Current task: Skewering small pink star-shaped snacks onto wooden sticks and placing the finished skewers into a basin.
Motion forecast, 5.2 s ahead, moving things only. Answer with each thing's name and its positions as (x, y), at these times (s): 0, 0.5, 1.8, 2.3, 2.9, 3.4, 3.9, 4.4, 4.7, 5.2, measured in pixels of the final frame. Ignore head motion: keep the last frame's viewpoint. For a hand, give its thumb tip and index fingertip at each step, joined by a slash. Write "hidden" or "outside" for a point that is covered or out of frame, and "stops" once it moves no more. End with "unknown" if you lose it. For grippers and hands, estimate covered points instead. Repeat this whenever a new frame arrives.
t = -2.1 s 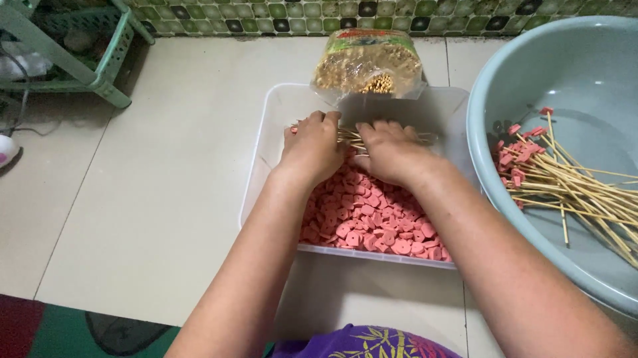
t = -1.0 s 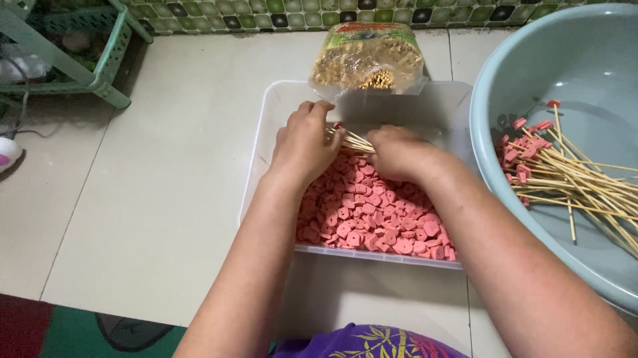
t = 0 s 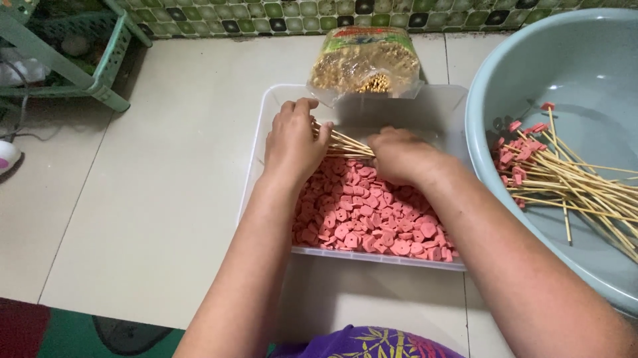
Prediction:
bundle of wooden skewers with pink tips: (349, 145) (342, 133) (346, 142) (347, 140) (425, 130) (601, 145) (610, 193) (609, 207) hidden hidden
left hand: (326, 126)/(312, 107) (316, 94)/(301, 94) (298, 92)/(313, 97) (296, 81)/(312, 95) (389, 71)/(398, 91) (597, 106)/(587, 109) (609, 167)/(604, 141) (504, 147)/(511, 138) (371, 151)/(366, 147) (350, 156)/(354, 133)
right hand: (377, 167)/(380, 160) (369, 154)/(375, 157) (380, 171)/(368, 183) (368, 167)/(390, 188) (454, 159)/(459, 175) (605, 173)/(583, 175) (635, 210)/(625, 203) (577, 143)/(578, 136) (420, 174)/(415, 168) (396, 168)/(397, 151)

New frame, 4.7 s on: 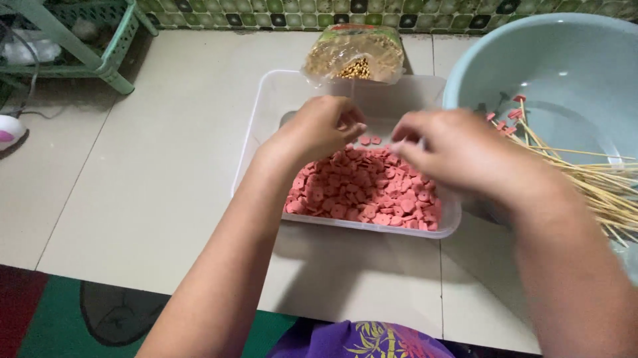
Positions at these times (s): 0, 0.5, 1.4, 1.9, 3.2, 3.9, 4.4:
wooden skewer: hidden hidden hidden hidden hidden (359, 88) (354, 120)
left hand: (360, 131)/(356, 129) (342, 138)/(347, 118) (343, 141)/(339, 124) (340, 133)/(334, 119) (334, 74)/(325, 72) (378, 116)/(366, 117) (373, 182)/(356, 172)
right hand: (403, 150)/(399, 147) (385, 153)/(388, 138) (375, 148)/(383, 150) (373, 148)/(386, 149) (372, 147)/(385, 138) (390, 88)/(367, 98) (365, 130)/(355, 127)

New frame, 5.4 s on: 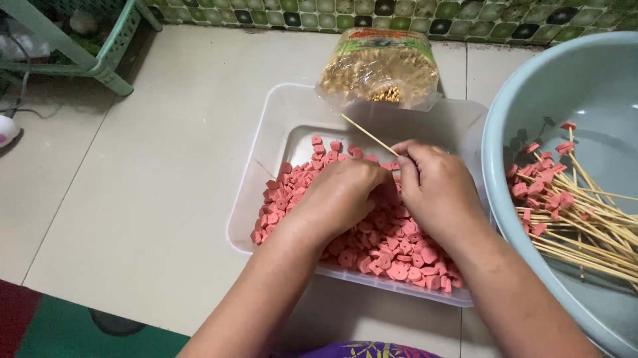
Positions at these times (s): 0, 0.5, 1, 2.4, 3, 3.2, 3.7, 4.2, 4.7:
wooden skewer: (391, 150) (391, 152) (392, 152) (391, 152) (386, 152) (381, 152) (378, 147) (370, 150) (369, 152)
left hand: (362, 205)/(378, 190) (354, 200)/(365, 191) (365, 195)/(390, 185) (371, 207)/(388, 198) (350, 143)/(347, 125) (338, 129)/(336, 121) (324, 121)/(320, 112) (309, 116)/(304, 105) (306, 116)/(300, 102)
right hand: (405, 161)/(397, 156) (406, 162)/(397, 157) (404, 161)/(397, 157) (406, 163)/(398, 156) (400, 163)/(390, 154) (396, 164)/(382, 156) (396, 162)/(381, 151) (392, 167)/(373, 158) (392, 165)/(372, 159)

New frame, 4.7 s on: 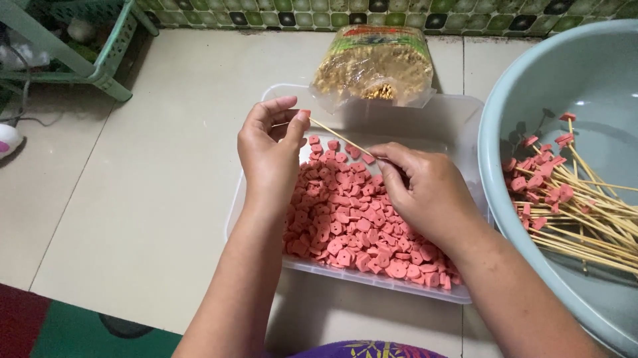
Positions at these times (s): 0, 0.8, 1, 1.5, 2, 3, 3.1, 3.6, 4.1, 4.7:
wooden skewer: (363, 150) (365, 151) (368, 151) (370, 151) (371, 151) (371, 155) (370, 155) (368, 142) (366, 131) (368, 130)
pink star-shaped snack piece: (305, 114) (310, 116) (312, 116) (320, 119) (323, 121) (320, 132) hidden hidden hidden hidden
left hand: (300, 115)/(293, 102) (309, 121)/(302, 105) (315, 122)/(310, 112) (321, 129)/(318, 112) (319, 129)/(322, 115) (329, 129)/(317, 109) (348, 142)/(341, 129) (338, 145)/(334, 126) (326, 146)/(330, 139) (332, 137)/(332, 135)
right hand: (387, 163)/(366, 157) (391, 167)/(370, 159) (391, 167)/(372, 158) (390, 166)/(375, 157) (392, 168)/(373, 160) (393, 171)/(373, 162) (396, 174)/(375, 152) (400, 174)/(384, 164) (399, 180)/(389, 160) (398, 181)/(389, 159)

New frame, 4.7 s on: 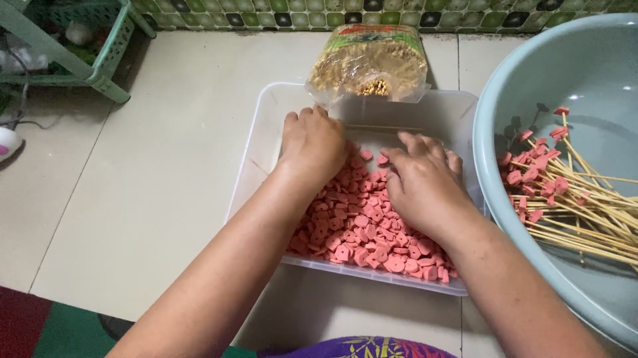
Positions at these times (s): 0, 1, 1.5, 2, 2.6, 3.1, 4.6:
wooden skewer: (364, 126) (357, 134) (350, 144) stops
wooden skewer: hidden (363, 116) (369, 150) (380, 142) (379, 137) (379, 138) (372, 147)
left hand: (329, 135)/(329, 132) (388, 115)/(384, 136) (410, 238)/(423, 229) (397, 227)/(381, 181) (357, 197)/(359, 191) (372, 208)/(373, 196) (334, 137)/(338, 129)
right hand: (394, 176)/(385, 155) (420, 128)/(400, 120) (381, 162)/(369, 154) (391, 155)/(383, 147) (393, 148)/(384, 148) (391, 147)/(383, 148) (388, 156)/(382, 161)

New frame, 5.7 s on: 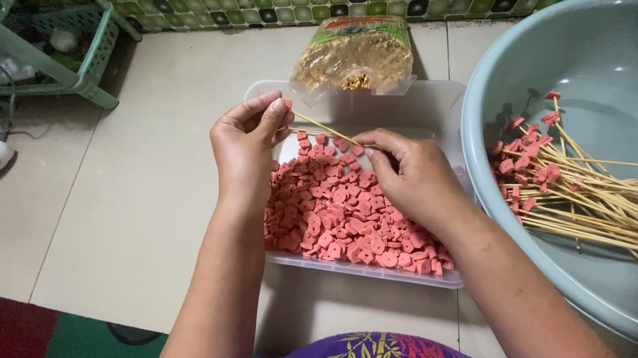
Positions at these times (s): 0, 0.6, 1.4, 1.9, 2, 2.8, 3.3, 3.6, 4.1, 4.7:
wooden skewer: (351, 140) (350, 142) (350, 140) (353, 140) (354, 141) (349, 135) (357, 144) (356, 131) stops
pink star-shaped snack piece: (287, 103) (288, 104) (288, 100) (292, 99) (295, 99) (282, 104) (281, 113) (280, 117) (279, 123) (283, 122)
left hand: (280, 103)/(278, 97) (280, 101)/(277, 98) (281, 99)/(277, 97) (288, 101)/(284, 98) (290, 100)/(287, 99) (280, 103)/(275, 98) (337, 164)/(340, 158) (322, 152)/(319, 143) (321, 139)/(324, 132) (324, 136)/(331, 136)
right hand: (376, 157)/(353, 143) (373, 156)/(352, 144) (372, 155)/(352, 140) (373, 154)/(350, 139) (372, 154)/(349, 140) (385, 155)/(370, 160) (389, 158)/(368, 164) (385, 166)/(381, 146) (374, 169)/(381, 138) (376, 169)/(381, 138)

